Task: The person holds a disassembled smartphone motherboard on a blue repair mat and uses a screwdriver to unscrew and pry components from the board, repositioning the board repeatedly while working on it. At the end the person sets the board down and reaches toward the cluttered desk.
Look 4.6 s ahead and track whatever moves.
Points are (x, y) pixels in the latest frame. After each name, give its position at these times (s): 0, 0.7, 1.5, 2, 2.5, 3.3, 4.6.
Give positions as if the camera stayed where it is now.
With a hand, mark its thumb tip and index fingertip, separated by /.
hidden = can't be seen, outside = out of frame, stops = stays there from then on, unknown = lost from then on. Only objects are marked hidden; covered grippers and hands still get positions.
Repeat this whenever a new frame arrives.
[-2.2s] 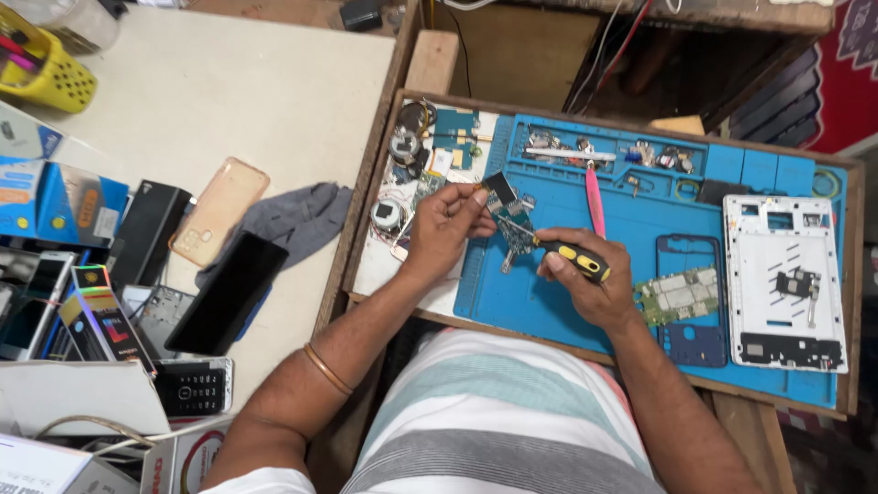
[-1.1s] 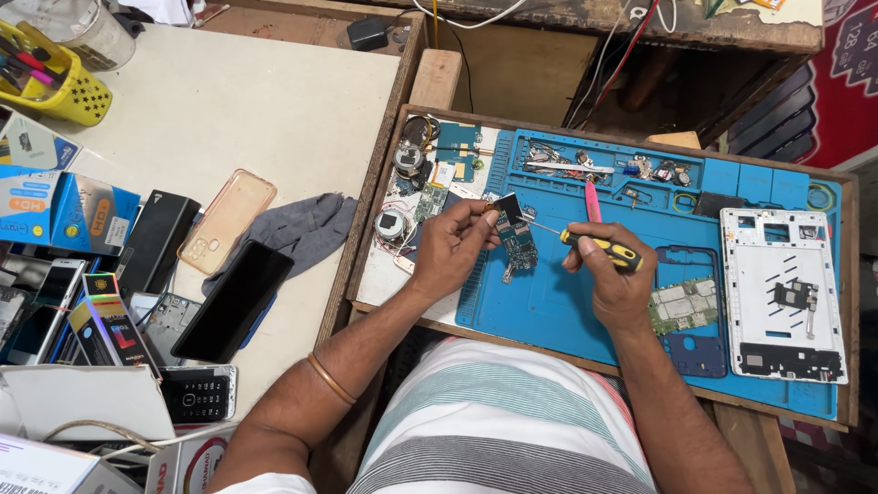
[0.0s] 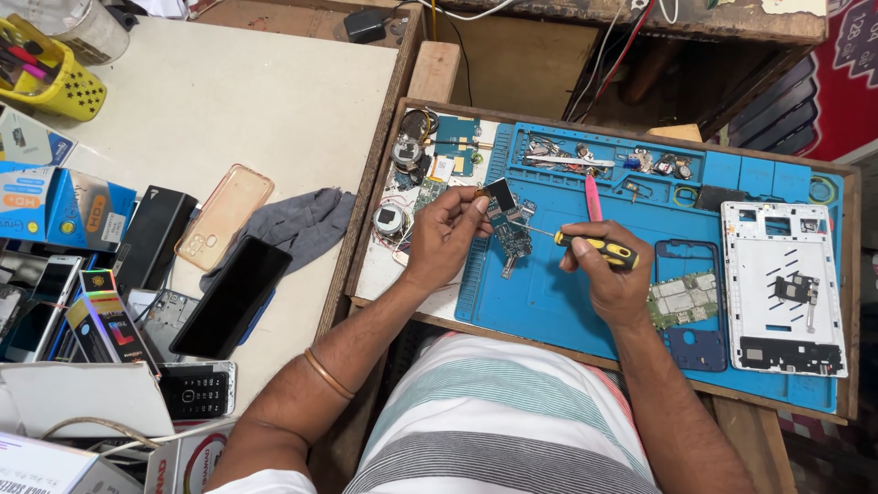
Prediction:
teal phone motherboard with black patch: (508, 220) (503, 214) (504, 218) (502, 216) (502, 215) (497, 210) (488, 200)
yellow and black screwdriver: (587, 246) (589, 247) (572, 261) (575, 257) (566, 262) (583, 251) (568, 266)
left hand: (482, 203)/(489, 198) (477, 196)/(486, 197) (481, 199)/(488, 196) (477, 196)/(484, 194) (477, 196)/(485, 194) (469, 189)/(476, 187) (457, 181)/(467, 182)
right hand: (578, 242)/(567, 231) (578, 245)/(568, 234) (554, 259)/(548, 246) (558, 256)/(553, 242) (549, 261)/(545, 244) (568, 250)/(561, 237) (550, 266)/(545, 248)

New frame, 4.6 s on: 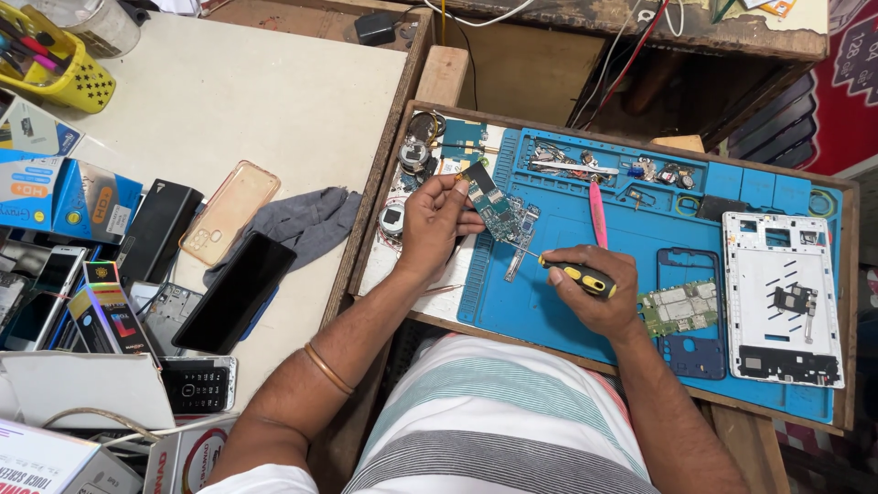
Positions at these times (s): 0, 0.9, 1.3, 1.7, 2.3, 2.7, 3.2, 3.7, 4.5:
teal phone motherboard with black patch: (492, 204) (491, 202) (534, 252) (537, 258) stops
yellow and black screwdriver: (571, 272) (580, 269) (577, 241) stops
left hand: (463, 184)/(472, 186) (459, 181)/(467, 184) (513, 231)/(522, 225) (518, 238)/(529, 229) (523, 243)/(532, 236) (520, 244)/(531, 231) (520, 241)/(529, 231) (519, 242)/(529, 235) (517, 237)/(524, 242)
right hand: (553, 271)/(548, 253) (562, 266)/(559, 252) (556, 250)/(564, 221) stops

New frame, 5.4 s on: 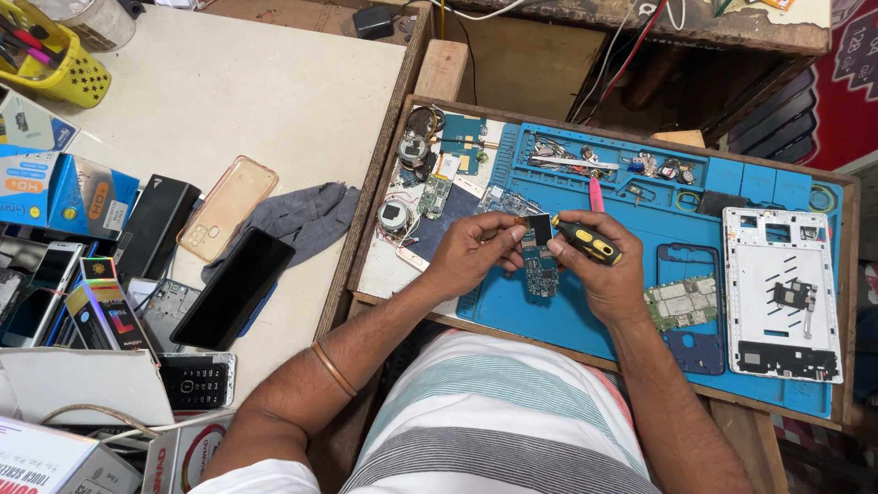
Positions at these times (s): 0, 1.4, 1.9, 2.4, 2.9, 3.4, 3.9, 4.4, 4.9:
teal phone motherboard with black patch: (538, 254) (522, 236) (516, 225) (512, 218) (511, 217) (510, 219) (509, 216) (507, 215) (513, 220)
yellow and black screwdriver: (579, 236) (588, 248) (596, 246) (590, 245) (610, 231) (609, 232) (594, 248) (591, 252) (600, 243)
left hand: (516, 234)/(528, 232) (501, 215)/(511, 214) (491, 204)/(501, 204) (486, 197)/(497, 199) (485, 197)/(495, 201) (485, 198)/(496, 199) (482, 196)/(494, 197) (481, 194)/(491, 199) (487, 200)/(495, 197)
right hand: (555, 247)/(561, 220) (571, 247)/(567, 234) (581, 244)/(575, 232) (575, 244)/(570, 232) (595, 227)/(595, 213) (594, 228)/(595, 214) (578, 246)/(579, 229) (571, 251)/(571, 238) (585, 239)/(586, 227)

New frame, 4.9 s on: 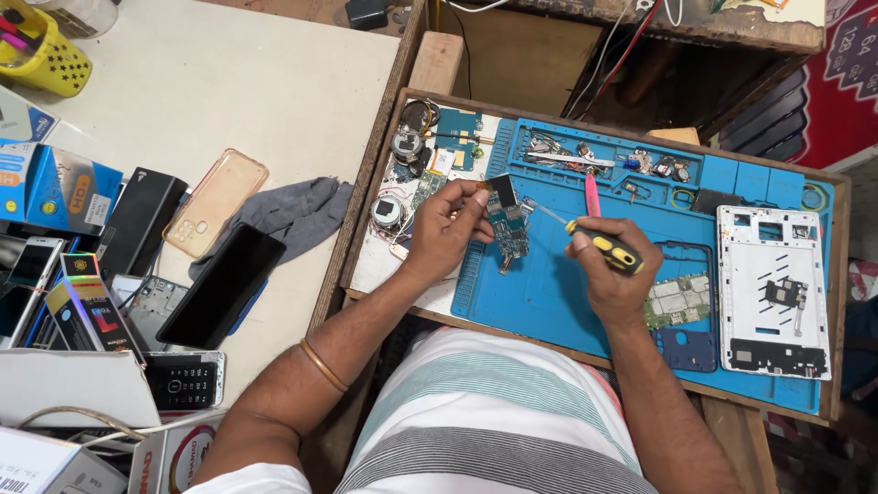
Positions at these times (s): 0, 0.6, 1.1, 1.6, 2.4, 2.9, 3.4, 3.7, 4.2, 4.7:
teal phone motherboard with black patch: (508, 217) (535, 253) (537, 253) (541, 255) (510, 207) (507, 204) (502, 202) (505, 204) stops
yellow and black screwdriver: (595, 240) (571, 240) (574, 240) (576, 240) (560, 262) (564, 264) (571, 263) (566, 265) (560, 269) (558, 270)
left hand: (482, 196)/(490, 193) (515, 233)/(527, 228) (521, 237)/(528, 240) (521, 236)/(530, 236) (483, 195)/(489, 201) (480, 193)/(487, 197) (474, 187)/(481, 197) (479, 190)/(485, 198) (481, 193)/(488, 199) (483, 195)/(490, 205)
right hand: (581, 236)/(581, 224) (549, 246)/(559, 221) (550, 247)/(561, 222) (553, 247)/(563, 222) (543, 263)/(546, 238) (545, 263)/(547, 242) (552, 260)/(554, 241) (547, 263)/(548, 243) (543, 267)/(542, 248) (540, 269)/(539, 248)

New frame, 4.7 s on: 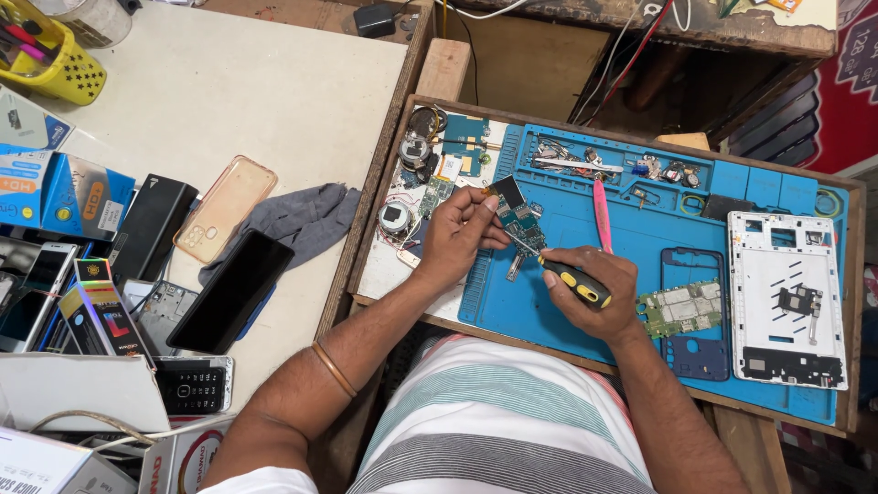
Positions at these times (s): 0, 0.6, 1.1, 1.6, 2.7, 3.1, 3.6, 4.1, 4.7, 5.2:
teal phone motherboard with black patch: (517, 214) (517, 217) (517, 218) (517, 217) (508, 211) (508, 210) (510, 212) (520, 218) (540, 262) (542, 264)
yellow and black screwdriver: (565, 276) (566, 274) (566, 275) (567, 275) (571, 278) (594, 259) (588, 264) (589, 243) stops
left hand: (490, 201)/(497, 210) (492, 202)/(498, 211) (492, 203)/(498, 213) (491, 203)/(497, 213) (483, 196)/(490, 201) (483, 195)/(490, 200) (483, 197)/(491, 204) (490, 202)/(500, 208) (523, 239)/(533, 238) (522, 238)/(531, 236)
right hand: (548, 275)/(546, 254) (549, 274)/(548, 252) (550, 274)/(550, 252) (549, 274)/(549, 252) (552, 277)/(551, 260) (578, 253)/(578, 236) (570, 259)/(572, 242) (572, 241)/(581, 217) (561, 246)/(568, 226) (558, 248)/(567, 228)

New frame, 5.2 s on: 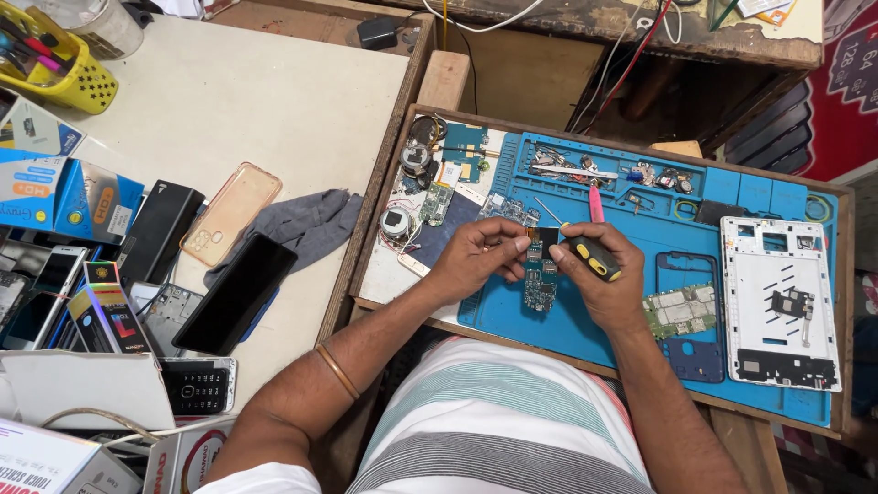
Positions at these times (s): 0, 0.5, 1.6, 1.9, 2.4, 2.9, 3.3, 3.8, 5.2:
teal phone motherboard with black patch: (540, 269) (539, 268) (533, 270) (531, 270) (532, 272) (527, 246) (532, 248) (532, 251) (536, 269)
left hand: (520, 244)/(529, 242) (518, 243)/(525, 239) (518, 243)/(526, 239) (520, 243)/(526, 239) (521, 243)/(525, 241) (506, 223)/(512, 221) (507, 226)/(514, 223) (512, 231)/(516, 227) (520, 244)/(525, 246)

